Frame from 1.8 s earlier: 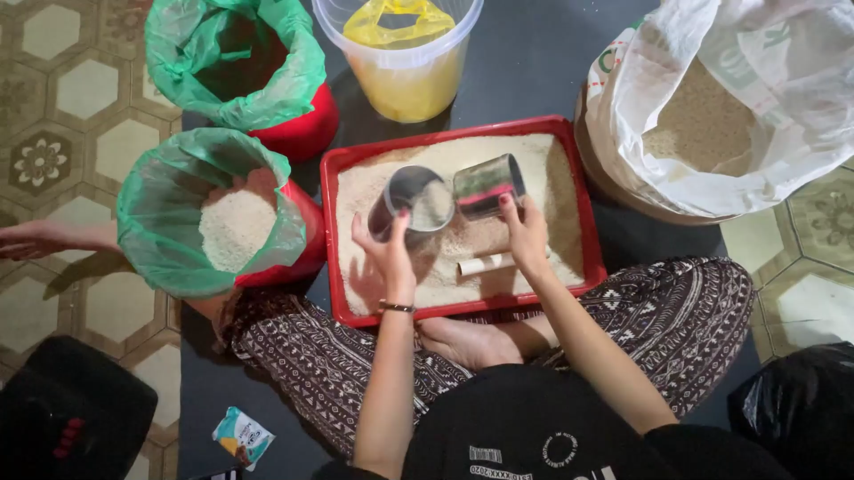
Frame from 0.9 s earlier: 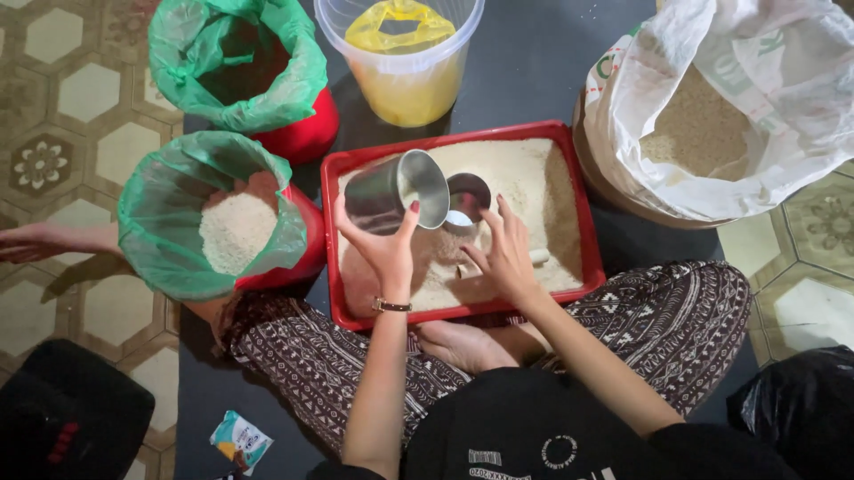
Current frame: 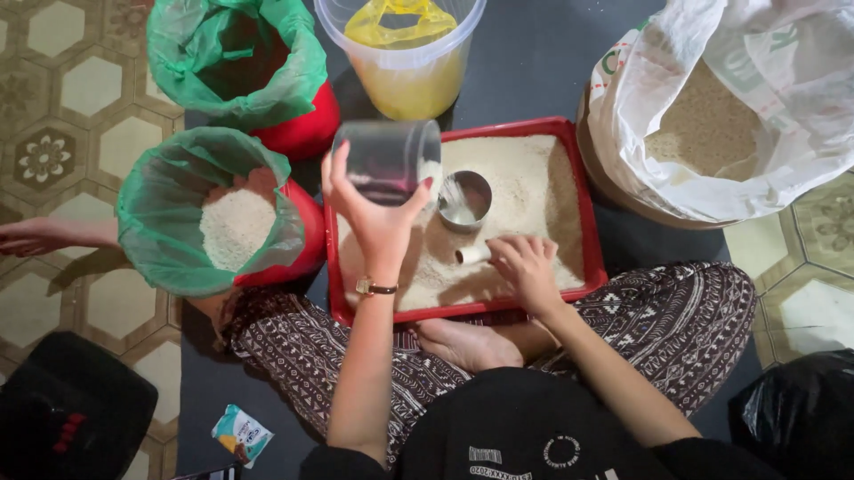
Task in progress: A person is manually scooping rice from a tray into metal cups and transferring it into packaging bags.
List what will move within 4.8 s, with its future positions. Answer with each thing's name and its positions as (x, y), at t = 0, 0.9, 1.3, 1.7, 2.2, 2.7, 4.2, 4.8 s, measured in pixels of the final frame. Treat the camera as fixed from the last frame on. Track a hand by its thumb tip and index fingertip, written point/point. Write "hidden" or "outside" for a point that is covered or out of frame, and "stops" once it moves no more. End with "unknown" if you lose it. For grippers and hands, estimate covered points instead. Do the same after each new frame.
large metal cup: (387, 161) (366, 229) (368, 230) (366, 231) (367, 232) (363, 239) (425, 197) (366, 225)
small metal cup: (464, 200) (464, 200) (464, 200) (462, 198) (260, 173) (220, 177) (492, 192) (462, 202)
cream leveling tube: (494, 251) (460, 257) (475, 267) stops
left hand: (431, 182)/(349, 143) (402, 229)/(351, 221) (402, 233)/(353, 222) (401, 233)/(353, 225) (406, 234)/(358, 222) (406, 238)/(359, 226) (457, 209)/(405, 189) (353, 228)/(324, 241)
right hand: (492, 260)/(487, 245) (469, 261)/(454, 249) (466, 256)/(491, 211) (445, 226)/(485, 167) (281, 159)/(219, 147) (272, 170)/(201, 171) (509, 195)/(506, 211) (452, 228)/(473, 225)

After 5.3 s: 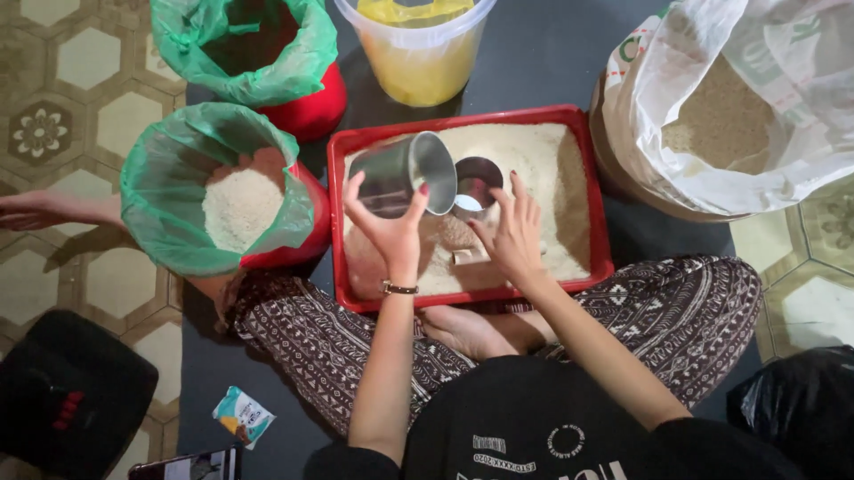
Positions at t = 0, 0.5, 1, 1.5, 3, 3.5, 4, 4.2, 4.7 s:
large metal cup: (403, 176) (437, 148) (399, 150) (387, 215) stops
small metal cup: (475, 187) (483, 191) (483, 191) (483, 191) (610, 218) (494, 199) (266, 120) (234, 97) (421, 147)
cream leveling tube: (480, 255) (490, 260) (501, 191) (471, 185) (585, 221) stops
left hand: (429, 183)/(362, 169) (477, 183)/(443, 148) (433, 159)/(367, 140) (414, 217)/(366, 212) (521, 284)/(518, 267) (528, 287)/(527, 273) (528, 294)/(530, 280) (525, 289)/(528, 277) (518, 278)/(520, 271)
right hand: (466, 219)/(492, 190) (495, 273)/(486, 249) (500, 203)/(502, 181) (479, 189)/(466, 174) (538, 243)/(588, 198) (466, 232)/(507, 164) (324, 116)/(242, 86) (266, 92)/(193, 81) (430, 150)/(466, 91)

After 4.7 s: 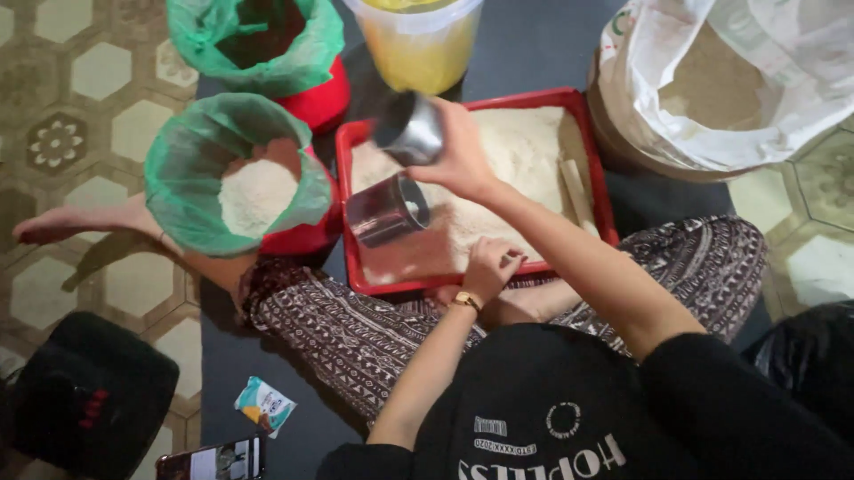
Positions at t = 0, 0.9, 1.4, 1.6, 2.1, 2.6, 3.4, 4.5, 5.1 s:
small metal cup: (410, 129) (534, 205) (538, 206) stops
left hand: (518, 262)/(519, 255) (500, 202)/(498, 172) (497, 163)/(485, 138) (489, 166)/(473, 142) (487, 183)/(463, 155) (487, 170)/(456, 142) (471, 182)/(448, 151) (471, 184)/(448, 161) (479, 181)/(450, 151)
right hand: (423, 139)/(453, 77) (509, 229)/(564, 191) stops

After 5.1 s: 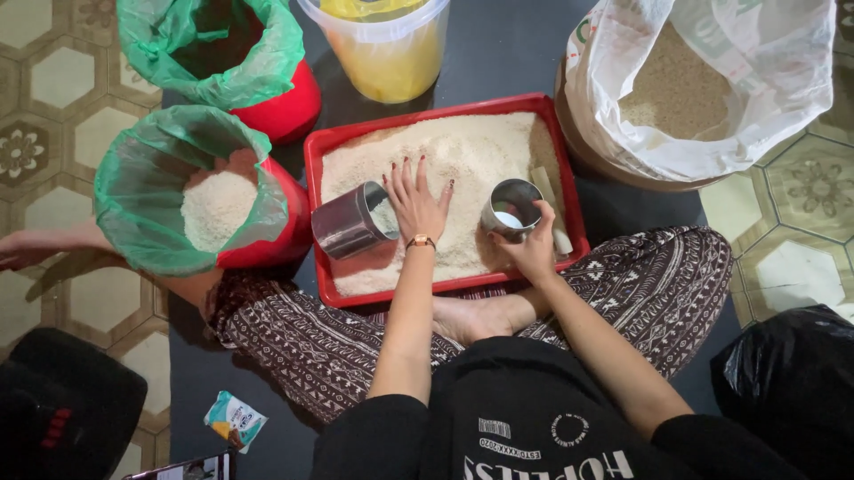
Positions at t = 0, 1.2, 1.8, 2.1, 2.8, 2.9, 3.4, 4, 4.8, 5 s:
large metal cup: (355, 220) (355, 220) (355, 220) (355, 220) (355, 220) (355, 220) (355, 220) (365, 198) stops
small metal cup: (512, 209) (511, 210) (512, 209) (512, 210) (512, 206) (509, 204) (504, 193) (479, 164) (446, 179) (430, 174)
left hand: (452, 187)/(422, 157) (439, 192)/(424, 159) (436, 194)/(428, 173) (398, 173)/(400, 169) (388, 161)/(395, 172) (401, 158)/(393, 151) (426, 197)/(412, 169) (400, 204)/(331, 179) (356, 205)/(335, 212) (354, 205)/(330, 212)
right hand: (488, 236)/(535, 198) (485, 235)/(535, 196) (486, 234)/(536, 196) (485, 234)/(535, 195) (490, 226)/(531, 196) (490, 226)/(523, 202) (497, 203)/(521, 206) (479, 175)/(485, 188) (445, 205)/(439, 202) (435, 202)/(433, 201)

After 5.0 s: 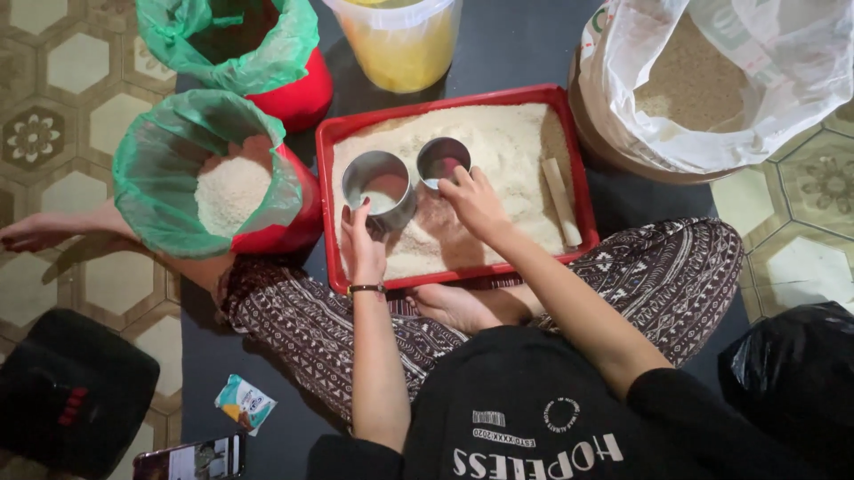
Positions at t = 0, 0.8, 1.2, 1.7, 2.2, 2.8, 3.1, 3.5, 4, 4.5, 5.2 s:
large metal cup: (379, 188) (380, 157) (405, 118) (424, 123) (373, 163) (371, 188) stops
small metal cup: (443, 165) (459, 172) (459, 172) (459, 172) (459, 172) (459, 172) (459, 172) (459, 172) (459, 172) (456, 174) (343, 206)
cream leveling tube: (560, 201) (559, 188) (559, 190) (555, 189) (521, 167) (444, 170) (515, 168) (529, 176) (552, 188) stops
left hand: (367, 195)/(342, 202) (410, 186)/(338, 158) (441, 163)/(396, 121) (454, 165)/(422, 127) (416, 181)/(348, 162) (403, 194)/(358, 182) (387, 194)/(354, 182) (373, 189)/(389, 177) (383, 174)/(434, 154) (472, 189)/(434, 159) (401, 209)/(299, 194)
right hand: (447, 193)/(445, 192) (541, 200)/(561, 180) (551, 210)/(566, 184) (552, 208)/(567, 183) (517, 189)/(529, 161) (458, 176)/(443, 164) (516, 187)/(516, 172) (515, 174)/(535, 139) (458, 172)/(456, 136) (509, 196)/(528, 155) (537, 208)/(555, 184)

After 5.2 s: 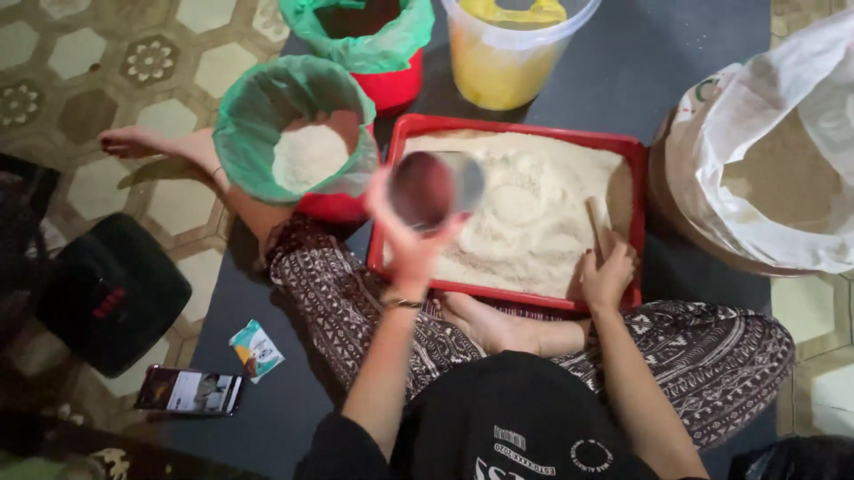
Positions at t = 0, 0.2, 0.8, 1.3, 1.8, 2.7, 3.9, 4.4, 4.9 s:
large metal cup: (464, 183) (464, 183) (464, 183) (464, 183) (464, 183) (473, 200) (495, 181) (452, 192) (446, 190)
small metal cup: (422, 191) (269, 223) (259, 179) (191, 151) (525, 210) (583, 256) (559, 195) (548, 183) (525, 191)
left hand: (472, 209)/(386, 168) (320, 229)/(204, 221) (296, 204)/(229, 150) (254, 129)/(244, 128) (541, 237)/(519, 178) (469, 210)/(434, 172) (517, 212)/(478, 153) (447, 204)/(405, 193) (439, 206)/(404, 200)
right hand: (588, 251)/(614, 233) (585, 253)/(610, 233) (588, 252)/(613, 232) (594, 260)/(618, 245) (588, 269)/(616, 248) (578, 281)/(574, 280) (564, 205)/(558, 216) (538, 201)/(538, 206) (509, 213)/(514, 216)

